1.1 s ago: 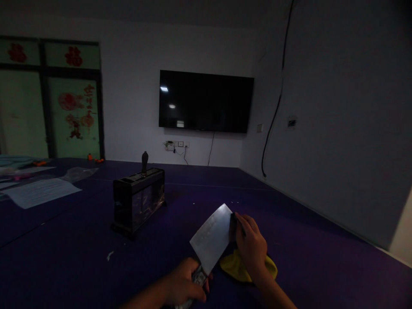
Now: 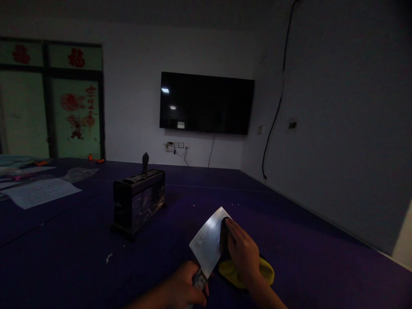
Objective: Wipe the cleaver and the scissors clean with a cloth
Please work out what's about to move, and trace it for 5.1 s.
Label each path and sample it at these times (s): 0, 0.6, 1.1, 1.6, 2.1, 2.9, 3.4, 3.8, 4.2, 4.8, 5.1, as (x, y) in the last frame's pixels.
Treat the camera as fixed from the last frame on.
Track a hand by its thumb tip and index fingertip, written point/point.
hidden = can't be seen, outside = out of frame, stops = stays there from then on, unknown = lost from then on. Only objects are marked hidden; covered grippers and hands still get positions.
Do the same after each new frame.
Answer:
steel cleaver: (208, 246) (208, 245) (208, 245) (206, 245) (202, 236) (212, 247) stops
left hand: outside/(210, 284) outside/(210, 282) outside/(210, 279) outside/(209, 284) (208, 294)/(207, 273) (214, 308)/(209, 297) outside/(212, 295) (216, 308)/(212, 294) (214, 307)/(212, 295) stops
right hand: (232, 234)/(224, 221) (225, 239)/(215, 226) (227, 237)/(217, 225) (219, 245)/(207, 232) (225, 239)/(215, 226) (233, 232)/(226, 221) (230, 235)/(221, 224) (226, 238)/(216, 227) (229, 236)/(220, 225) (230, 236)/(221, 224) (227, 238)/(218, 226)

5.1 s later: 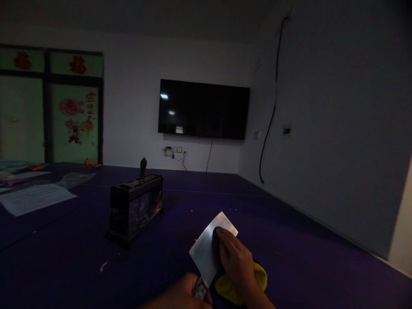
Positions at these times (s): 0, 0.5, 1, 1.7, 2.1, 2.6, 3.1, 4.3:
right hand: (224, 244)/(215, 232) (232, 237)/(227, 226) (227, 241)/(218, 230) (233, 237)/(227, 226) (229, 239)/(223, 228) (219, 249)/(210, 236) (230, 239)/(222, 227) (223, 243)/(215, 232)

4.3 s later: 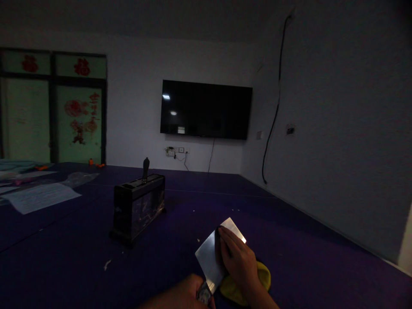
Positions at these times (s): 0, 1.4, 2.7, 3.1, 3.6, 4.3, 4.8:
yellow and dark grey cloth: (234, 280) (236, 280) (235, 279) (242, 278) (243, 277) (240, 277) (237, 278)
right hand: (225, 243)/(217, 232) (229, 241)/(222, 229) (225, 243)/(216, 232) (237, 234)/(231, 224) (238, 235)/(231, 223) (234, 239)/(226, 226) (231, 240)/(222, 227)

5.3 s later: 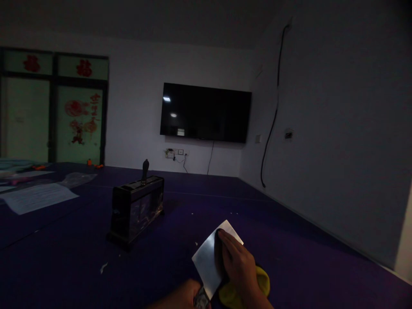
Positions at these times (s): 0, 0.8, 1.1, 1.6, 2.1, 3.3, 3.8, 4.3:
right hand: (227, 246)/(217, 234) (227, 246)/(218, 234) (229, 244)/(220, 232) (231, 242)/(222, 231) (228, 245)/(218, 233) (208, 264)/(193, 253) (225, 248)/(214, 235) (217, 255)/(205, 243)

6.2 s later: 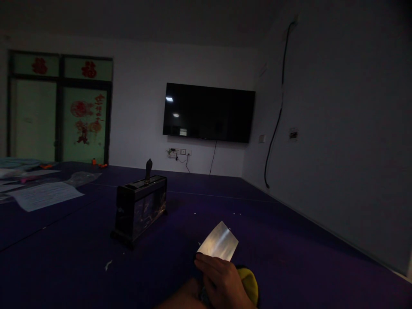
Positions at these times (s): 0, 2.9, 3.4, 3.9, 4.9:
left hand: (216, 299)/(219, 298) outside/(207, 304) unknown
right hand: (209, 274)/(192, 266) (213, 267)/(199, 254) stops

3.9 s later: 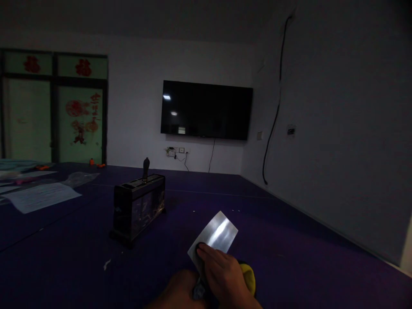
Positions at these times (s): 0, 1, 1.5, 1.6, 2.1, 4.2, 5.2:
left hand: (207, 307)/(204, 306) (204, 308)/(199, 305) (201, 302)/(200, 291) (203, 300)/(201, 292) (204, 306)/(201, 302) (204, 302)/(204, 292) (205, 301)/(205, 296)
right hand: (209, 263)/(195, 252) (210, 261)/(196, 251) (205, 273)/(189, 263) (205, 271)/(190, 262) (208, 264)/(194, 253) (204, 275)/(188, 266) (208, 268)/(193, 259)

